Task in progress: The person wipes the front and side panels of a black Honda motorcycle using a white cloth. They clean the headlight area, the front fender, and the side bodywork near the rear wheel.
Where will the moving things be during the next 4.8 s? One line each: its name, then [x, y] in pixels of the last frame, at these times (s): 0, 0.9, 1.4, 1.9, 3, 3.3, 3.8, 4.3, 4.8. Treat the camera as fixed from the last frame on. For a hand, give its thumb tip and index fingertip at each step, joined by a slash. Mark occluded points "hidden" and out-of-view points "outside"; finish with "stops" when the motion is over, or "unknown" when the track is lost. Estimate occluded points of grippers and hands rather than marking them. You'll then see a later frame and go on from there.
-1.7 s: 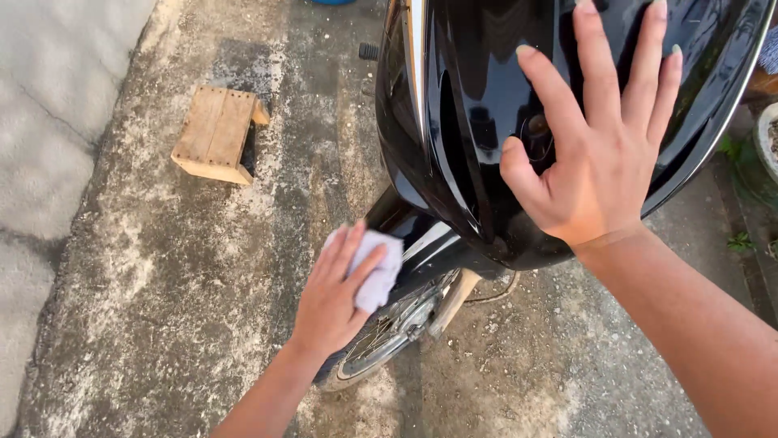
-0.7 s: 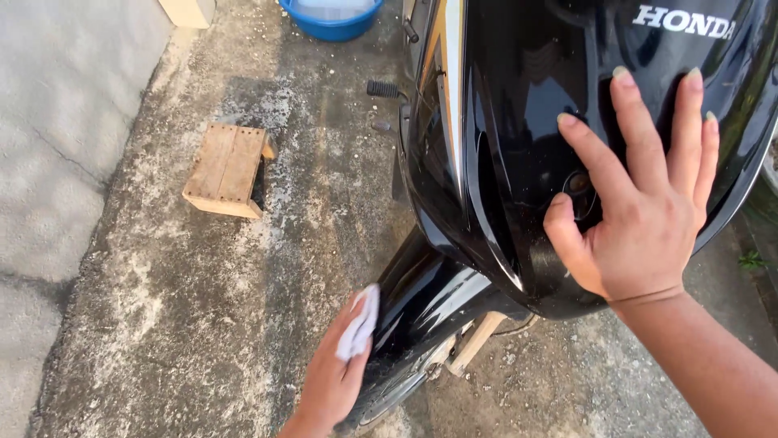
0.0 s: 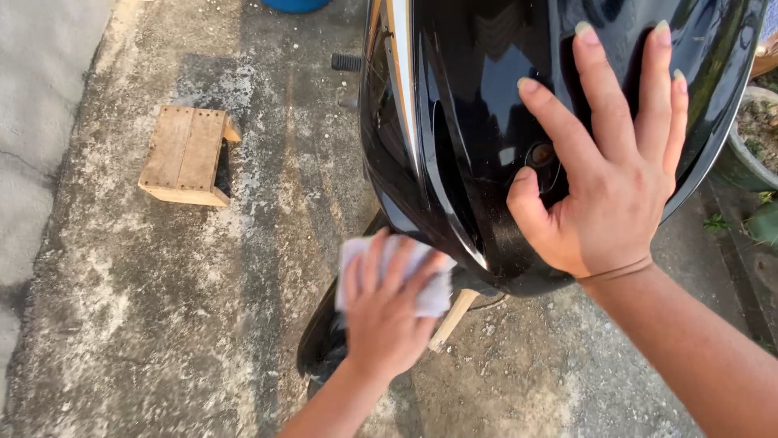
white cleaning cloth: [395, 275] [395, 301] [359, 281] [328, 283] [372, 232] [323, 352] [343, 334] [366, 324] [353, 331]
left hand: [427, 299]/[424, 258] [404, 328]/[449, 303] [376, 298]/[373, 258] [342, 289]/[338, 264] [383, 249]/[375, 219] [357, 353]/[348, 327] [385, 379]/[377, 322] [400, 351]/[425, 313] [385, 364]/[408, 331]

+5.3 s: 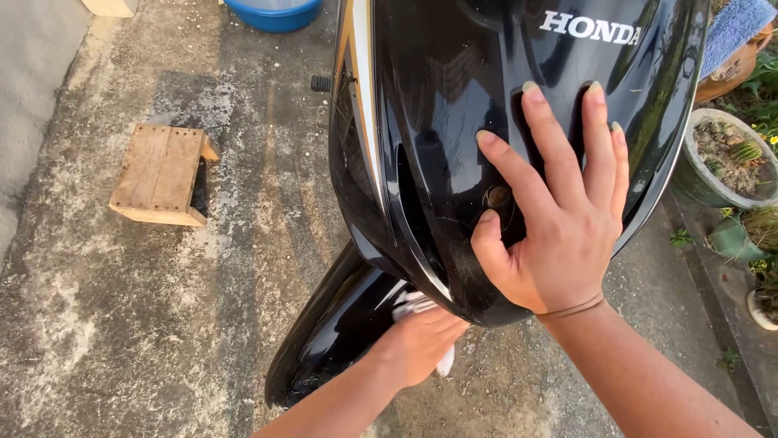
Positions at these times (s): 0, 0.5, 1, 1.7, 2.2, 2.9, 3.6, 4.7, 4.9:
white cleaning cloth: [428, 326] [332, 294] [338, 285] [313, 367] [307, 373] [361, 314] [304, 314] [320, 329] [350, 294]
left hand: [431, 350]/[468, 320] [340, 316]/[332, 279] [343, 294]/[338, 267] [352, 406]/[351, 365] [340, 404]/[343, 357] [398, 348]/[404, 305] [319, 327]/[314, 292] [343, 340]/[333, 297] [369, 314]/[358, 270]

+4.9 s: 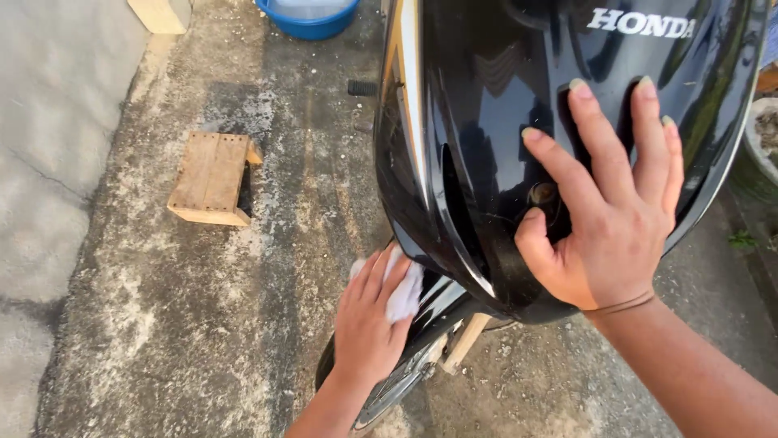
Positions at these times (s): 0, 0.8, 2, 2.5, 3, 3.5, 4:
white cleaning cloth: [394, 285] [406, 290] [422, 316] [380, 312] [352, 306] [329, 319] [328, 340]
left hand: [412, 305]/[402, 261] [447, 320]/[442, 276] [415, 354]/[468, 329] [406, 342]/[403, 296] [366, 320]/[363, 289] [346, 313]/[352, 291] [347, 335]/[343, 315]

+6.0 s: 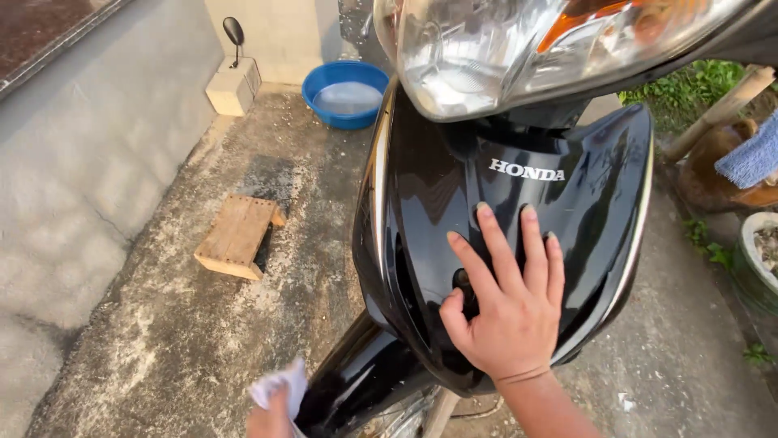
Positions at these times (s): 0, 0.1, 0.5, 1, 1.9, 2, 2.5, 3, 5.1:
white cleaning cloth: [280, 389] [281, 338] [416, 262] [418, 204] [455, 61] outside outside outside [541, 42]
left hand: [279, 385]/[283, 372] [277, 325]/[286, 321] [463, 283]/[461, 224] [466, 222]/[462, 161] [493, 78]/[452, 47] outside outside outside [598, 43]/[519, 41]
right hand: [461, 287]/[451, 236] [463, 285]/[456, 234] [481, 280]/[490, 221] [483, 263]/[480, 220] outside outside outside outside unknown

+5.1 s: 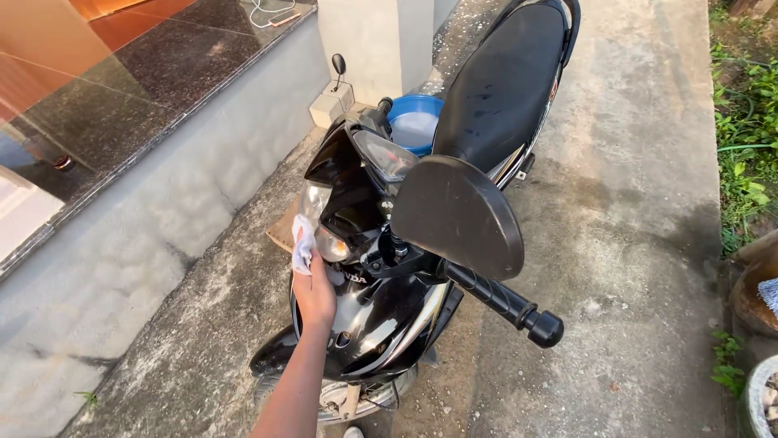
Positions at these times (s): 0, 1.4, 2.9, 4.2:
white cleaning cloth: [303, 245] [317, 306] [348, 326] [298, 328]
left hand: [320, 252]/[311, 234] [355, 317]/[336, 285] [379, 329]/[358, 302] [319, 332]/[302, 315]

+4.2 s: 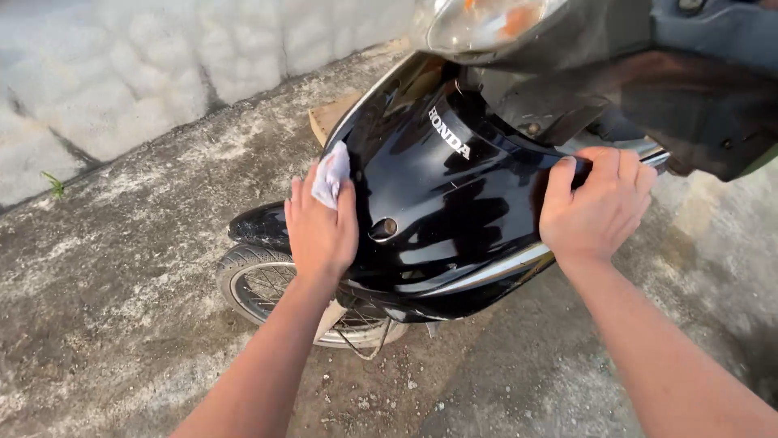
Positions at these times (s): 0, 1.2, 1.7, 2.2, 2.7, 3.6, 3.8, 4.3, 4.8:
white cleaning cloth: [331, 175] [449, 274] [416, 299] [342, 279] [302, 247] [381, 279] [390, 302] [707, 266] [558, 226]
left hand: [362, 195]/[344, 163] [473, 329]/[501, 261] [439, 335]/[456, 283] [348, 275]/[341, 271] [323, 250]/[291, 238] [403, 279]/[380, 238] [406, 309]/[378, 274] [408, 231]/[389, 186] [420, 225]/[399, 175]
right hand: [574, 166]/[581, 163] [583, 182]/[576, 161] [581, 181]/[577, 159] [579, 181]/[573, 155] [579, 180]/[573, 154] [568, 181]/[568, 154] [571, 228]/[594, 182] [695, 265]/[695, 244] [504, 257]/[552, 215]

